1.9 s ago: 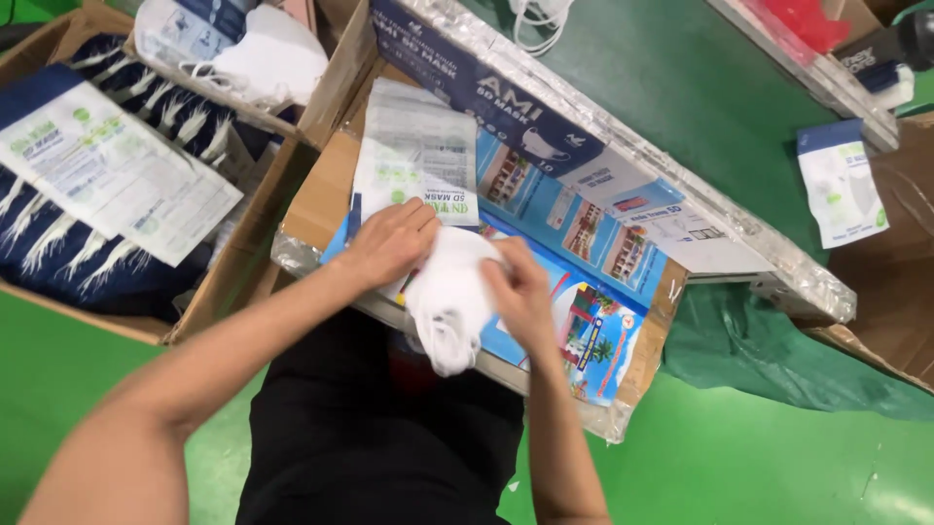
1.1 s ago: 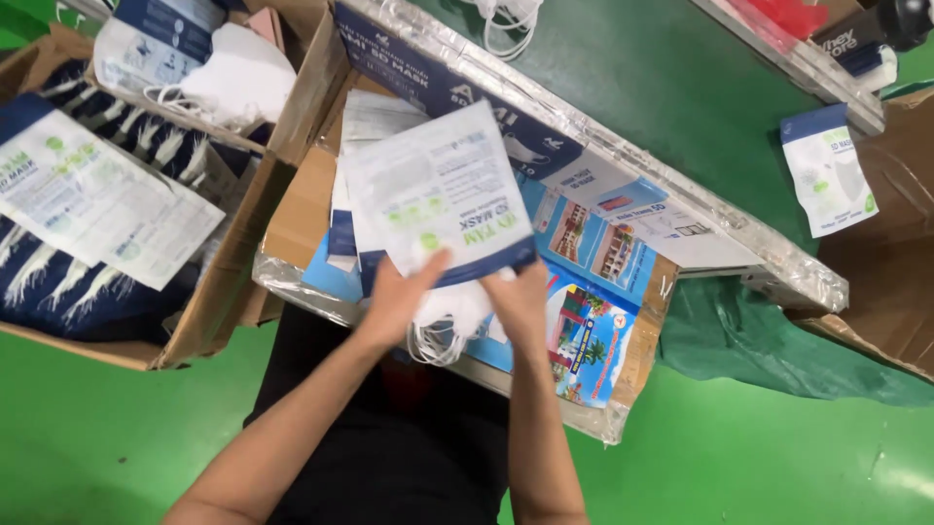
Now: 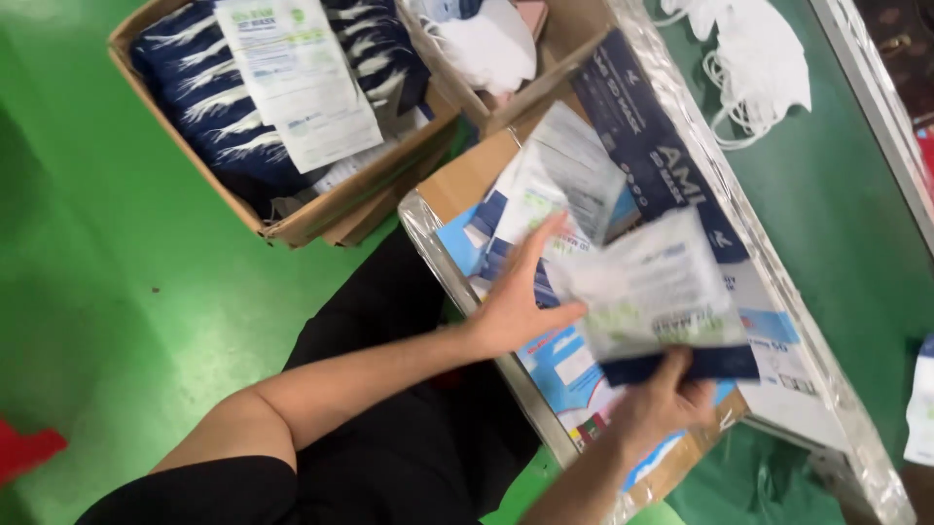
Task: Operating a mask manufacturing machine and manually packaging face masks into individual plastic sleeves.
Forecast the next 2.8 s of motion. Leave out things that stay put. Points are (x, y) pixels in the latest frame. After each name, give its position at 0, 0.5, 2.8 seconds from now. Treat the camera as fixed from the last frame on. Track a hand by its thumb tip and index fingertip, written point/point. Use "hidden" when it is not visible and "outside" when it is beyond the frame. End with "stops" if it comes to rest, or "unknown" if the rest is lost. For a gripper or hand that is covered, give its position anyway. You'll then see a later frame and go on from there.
white and navy mask pouch: (657, 299) (622, 344) hidden
left hand: (585, 308)/(581, 237) (598, 309)/(584, 304) (573, 319)/(607, 286)
right hand: (668, 340)/(679, 329) (683, 364)/(696, 354) (561, 324)/(609, 279)

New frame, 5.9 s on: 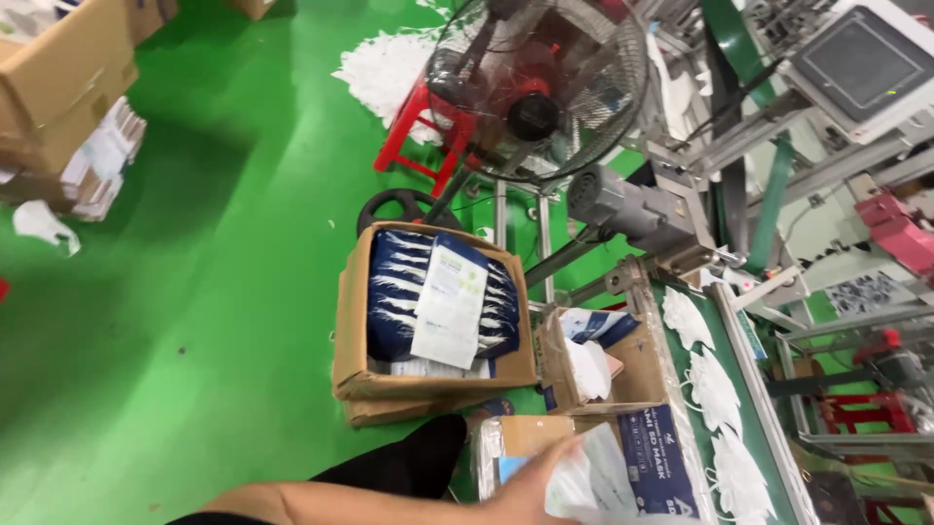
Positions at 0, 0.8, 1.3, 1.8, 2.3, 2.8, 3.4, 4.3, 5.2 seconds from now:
white and navy mask pouch: (591, 489) (583, 513) outside stops
stack of white masks: (741, 478) (741, 478) (741, 478) outside outside outside outside outside outside
white and navy mask pouch: hidden hidden (579, 485) (579, 485) (579, 485) (579, 485) (579, 485) (594, 488) (605, 509)
left hand: (581, 508)/(587, 455) outside outside outside outside outside outside outside outside

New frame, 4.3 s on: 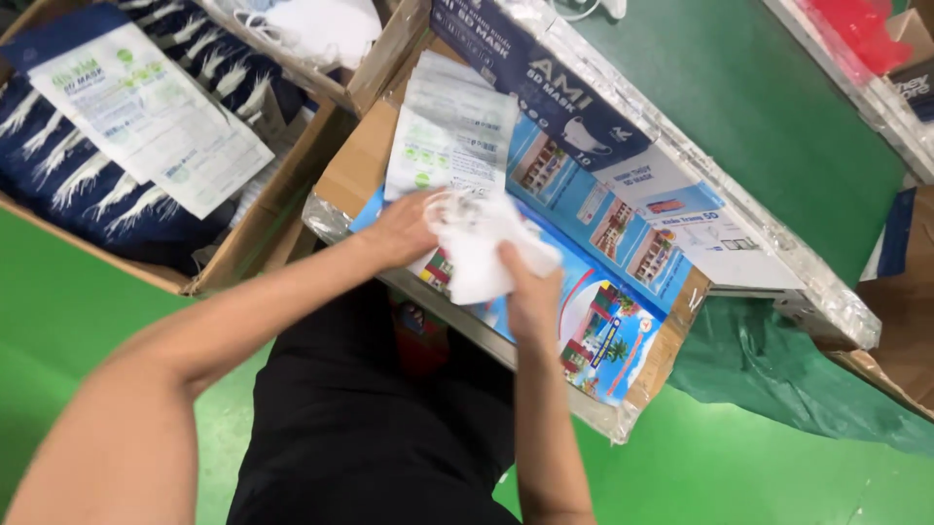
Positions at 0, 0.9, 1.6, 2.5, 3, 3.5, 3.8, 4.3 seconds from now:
stack of white masks: (489, 245) (517, 261) hidden hidden hidden hidden hidden hidden
white and navy mask pouch: (450, 153) (464, 165) (539, 262) (573, 253) hidden hidden hidden hidden
bunch of empty mask pouches: (143, 114) (143, 114) (143, 114) (143, 114) (148, 137) (168, 168) (160, 176) (212, 189)
left hand: (449, 237)/(458, 226) (491, 232)/(483, 213) (557, 268)/(572, 239) (516, 227)/(507, 210) (174, 110)/(191, 80) (156, 149)/(189, 104) (135, 164)/(140, 144) (207, 170)/(235, 126)
right hand: (514, 248)/(516, 232) (521, 251)/(526, 239) (549, 283)/(552, 260) (597, 238)/(601, 232) (765, 191)/(787, 171) (445, 214)/(435, 196) (238, 142)/(239, 128) (263, 137)/(257, 135)

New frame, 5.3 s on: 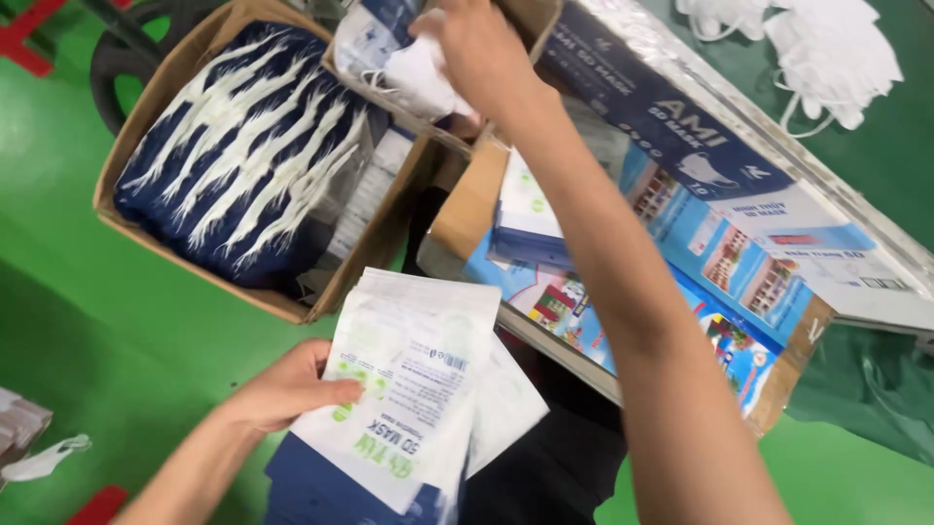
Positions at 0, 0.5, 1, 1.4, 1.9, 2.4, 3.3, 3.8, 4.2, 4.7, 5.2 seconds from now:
bunch of empty mask pouches: (401, 401) (484, 244) (541, 226) (560, 238) (577, 187) stops
thin stack of empty mask pouches: (533, 204) (571, 172) (889, 145) (565, 192) (589, 162) (589, 162) (589, 162) (589, 162) (589, 162) hidden hidden
stack of white masks: (832, 58) (832, 58) (832, 58) (832, 58) (832, 58) (802, 81) (717, 294) (736, 324) (761, 295) (633, 274) (639, 319)
white and navy mask pouch: hidden hidden hidden hidden (580, 165) (580, 165) (580, 165) (580, 165) (591, 164) (645, 193) (686, 196)
left hand: (347, 382)/(363, 362) (451, 260)/(449, 233) (501, 218)/(502, 196) (495, 152)/(508, 137) (534, 183)/(515, 123) (777, 261)/(808, 204) (703, 313)/(775, 243) (714, 312)/(741, 291) (586, 225)/(598, 214) (666, 246)/(674, 235) (682, 269)/(671, 234)
right hand: (427, 34)/(418, 7) (603, 166)/(620, 162) (909, 135)/(931, 112) (615, 195)/(625, 185) (815, 69)/(823, 58) (821, 91)/(866, 58) (709, 319)/(799, 263) (753, 335)/(763, 317) (793, 307)/(811, 283) (683, 257)/(691, 240) (715, 273)/(732, 247)

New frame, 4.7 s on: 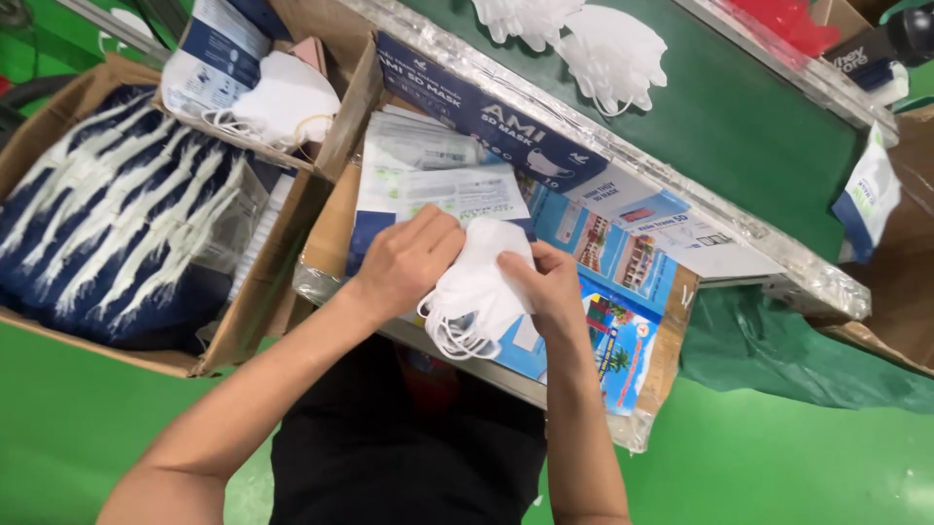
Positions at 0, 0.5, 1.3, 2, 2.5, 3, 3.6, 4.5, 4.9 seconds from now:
stack of white masks: (479, 284) (494, 325) hidden hidden hidden hidden hidden hidden hidden
white and navy mask pouch: (438, 209) (495, 208) (553, 238) (568, 312) (631, 307) (891, 187) hidden hidden hidden
stack of white masks: (613, 55) (613, 55) (613, 55) (613, 55) (613, 55) (582, 70) (599, 249) (646, 351) (445, 280)
white and navy mask pouch: hidden hidden (384, 202) (384, 202) (384, 202) (384, 202) (384, 202) (398, 209) (415, 200)
left hand: (454, 250)/(454, 239) (486, 269)/(476, 241) (513, 309)/(516, 277) (548, 315)/(538, 294) (603, 296)/(592, 282) (513, 270)/(518, 209) (565, 263)/(589, 218) (430, 261)/(433, 239) (431, 262)/(422, 252)
right hand: (503, 261)/(510, 245) (536, 270)/(549, 246) (546, 301)/(548, 273) (623, 296)/(624, 291) (668, 291)/(678, 282) (612, 60)/(633, 39) (604, 266)/(636, 216) (606, 312)/(606, 292) (468, 265)/(473, 246)

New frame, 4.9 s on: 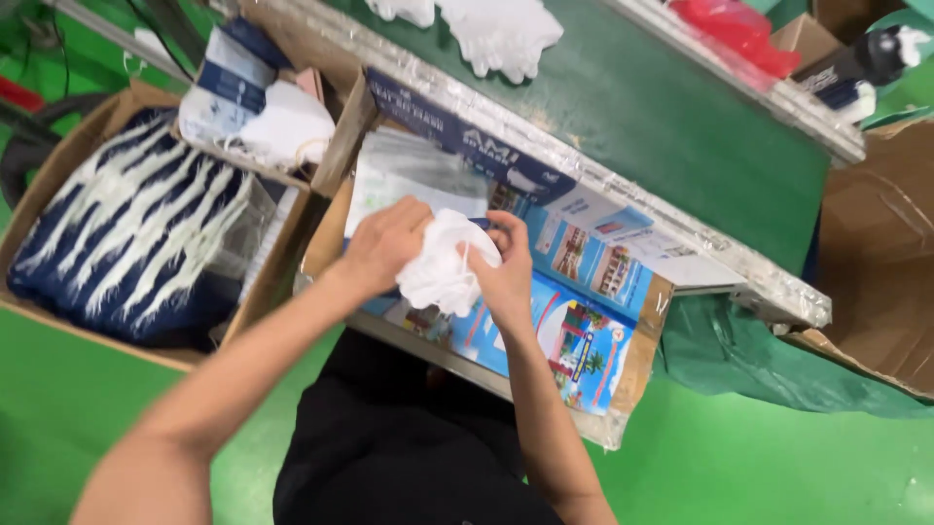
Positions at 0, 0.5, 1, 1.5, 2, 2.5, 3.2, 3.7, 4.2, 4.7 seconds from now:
stack of white masks: (445, 262) (474, 302) (507, 342) (497, 333) hidden hidden hidden hidden hidden hidden
white and navy mask pouch: (419, 190) (432, 229) (489, 229) (483, 240) (491, 240) (568, 291) (491, 328) (812, 170) stops
stack of white masks: (499, 34) (499, 34) (499, 34) (499, 34) (499, 34) (499, 34) (499, 34) (499, 34) (599, 94) (535, 287)
left hand: (432, 246)/(424, 236) (449, 266)/(451, 258) (493, 308)/(496, 301) (483, 277)/(477, 249) (499, 313)/(497, 294) (511, 335)/(510, 281) (488, 304)/(481, 305) (504, 244)/(510, 201) (578, 224)/(592, 148) (521, 298)/(535, 244)
right hand: (467, 249)/(472, 232) (504, 280)/(518, 256) (529, 293)/(547, 282) (529, 315)/(533, 287) (518, 326)/(519, 309) (583, 335)/(596, 320) (552, 310)/(559, 303) (643, 104)/(664, 87) (589, 131)/(607, 106) (519, 297)/(568, 248)

